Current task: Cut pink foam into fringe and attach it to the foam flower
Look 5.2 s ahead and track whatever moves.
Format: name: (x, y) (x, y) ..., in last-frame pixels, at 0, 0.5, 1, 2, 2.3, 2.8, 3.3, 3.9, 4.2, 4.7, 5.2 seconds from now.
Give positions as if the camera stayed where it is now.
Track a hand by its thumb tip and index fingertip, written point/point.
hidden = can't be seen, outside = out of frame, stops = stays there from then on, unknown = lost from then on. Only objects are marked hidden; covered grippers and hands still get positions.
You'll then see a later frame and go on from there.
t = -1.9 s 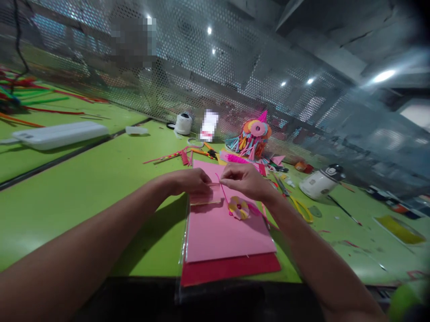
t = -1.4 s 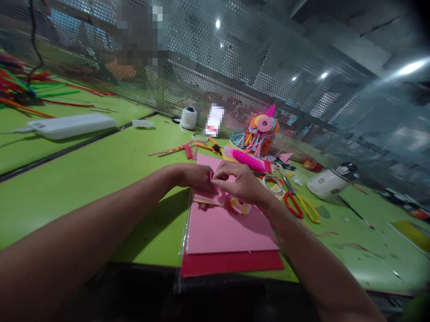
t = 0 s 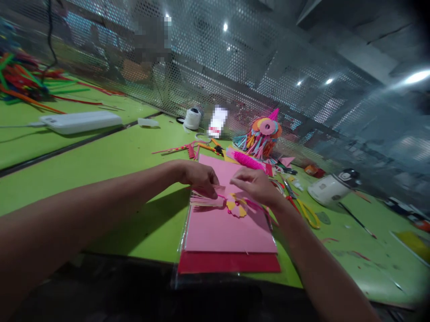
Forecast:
left hand: (218, 200)/(214, 198) (216, 200)/(215, 199) (218, 199)/(221, 205) (218, 199)/(221, 206) (215, 199)/(218, 203) (218, 199)/(218, 204) (216, 197)/(216, 199) (218, 195)/(217, 197) (218, 196)/(216, 199) (219, 188)/(217, 194) (217, 192)/(216, 195)
right hand: (234, 180)/(233, 184) (226, 201)/(225, 201) (226, 203)/(224, 203) (227, 201)/(228, 203) (227, 201)/(227, 203) (225, 197)/(222, 196) (222, 197)/(223, 199) (223, 194)/(221, 193) (223, 194)/(219, 193) (227, 193)/(220, 191) (227, 194)/(220, 190)

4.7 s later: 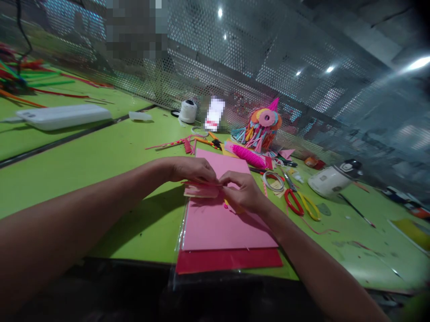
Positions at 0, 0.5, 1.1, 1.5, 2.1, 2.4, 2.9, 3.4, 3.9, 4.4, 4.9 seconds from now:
pink foam fringe strip: (203, 191) (203, 192) (206, 190) (204, 189) (203, 192) (204, 193) (205, 194) (206, 193) (211, 191) stops
pink and yellow foam flower with yarn loops: (234, 205) (234, 204) (233, 204) (233, 204) (237, 206) (237, 206) (241, 209) (242, 209) (243, 207) stops
left hand: (217, 184)/(215, 191) (214, 188)/(214, 192) (215, 185)/(216, 188) (215, 186)/(214, 189) (212, 187)/(211, 192) (212, 189)/(212, 193) (214, 190)/(213, 195) (216, 190)/(215, 194) (218, 195)/(220, 192) (222, 190)/(220, 190) (223, 188)/(223, 190)
right hand: (225, 189)/(218, 187) (225, 190)/(218, 186) (227, 186)/(218, 186) (226, 188)/(218, 184) (225, 194)/(219, 185) (225, 192)/(220, 188) (222, 189)/(222, 194) (223, 192)/(223, 197) (223, 190)/(225, 195) (225, 185)/(229, 191) (225, 185)/(229, 191)

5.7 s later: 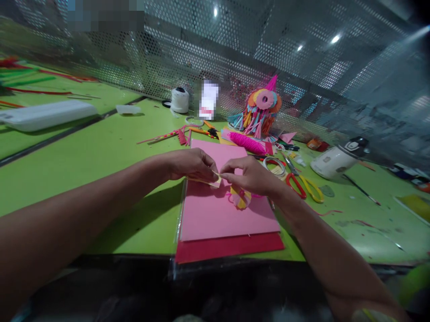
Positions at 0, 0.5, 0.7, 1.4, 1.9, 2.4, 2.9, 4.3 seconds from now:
pink foam fringe strip: (208, 182) (202, 178) (204, 178) (202, 178) (198, 178) (198, 177) (213, 178) (209, 173)
pink and yellow foam flower with yarn loops: (241, 196) (230, 194) (229, 193) (227, 193) (225, 196) (227, 193) stops
left hand: (218, 181)/(217, 180) (214, 176)/(215, 178) (212, 175)/(211, 179) (212, 176)/(218, 169) (212, 172)/(218, 165) (209, 172)/(216, 167) (216, 176)/(222, 164) (218, 174)/(217, 169)

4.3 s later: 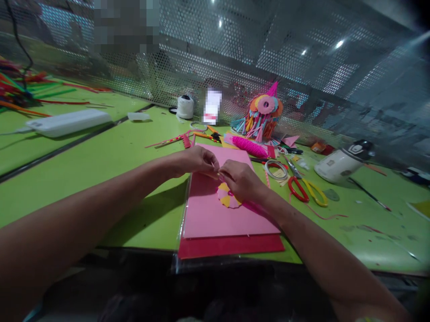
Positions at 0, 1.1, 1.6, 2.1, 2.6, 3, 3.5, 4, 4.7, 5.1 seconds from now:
left hand: (220, 175)/(219, 171) (218, 173)/(217, 171) (217, 177)/(217, 172) (217, 179)/(218, 174) (216, 175)/(216, 173) (216, 176)/(216, 174) (216, 178)/(215, 175) (216, 174)/(219, 171) (215, 179)/(213, 180) (217, 176)/(214, 179)

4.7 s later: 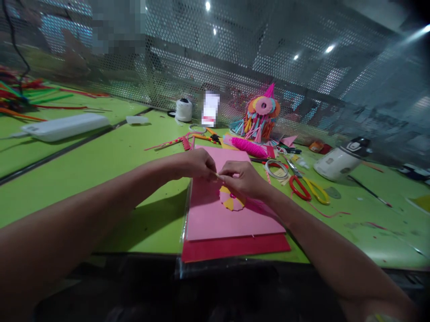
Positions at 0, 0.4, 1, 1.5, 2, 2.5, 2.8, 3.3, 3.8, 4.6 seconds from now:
right hand: (221, 177)/(219, 181) (222, 174)/(221, 179) (222, 176)/(222, 180) (224, 175)/(219, 178) (222, 168)/(222, 178) (220, 175)/(220, 180) stops

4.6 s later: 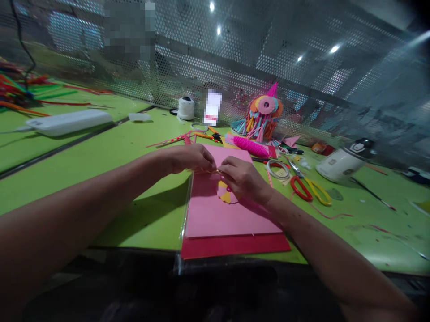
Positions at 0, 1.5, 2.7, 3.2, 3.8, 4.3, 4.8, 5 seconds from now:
pink foam fringe strip: (212, 171) (222, 169) (220, 172) (221, 173) (219, 174) (216, 171) stops
pink and yellow foam flower with yarn loops: (228, 191) (236, 195) (237, 192) (235, 188) stops
left hand: (217, 172)/(216, 174) (218, 166)/(223, 164) (220, 172)/(219, 175) (218, 174)/(219, 178) (222, 173)/(220, 177) (215, 170)/(216, 175) stops
right hand: (223, 175)/(218, 177) (225, 170)/(231, 179) (230, 173)/(227, 170) (230, 171)/(224, 169) (256, 137)/(252, 141) (244, 124)/(245, 120) unknown

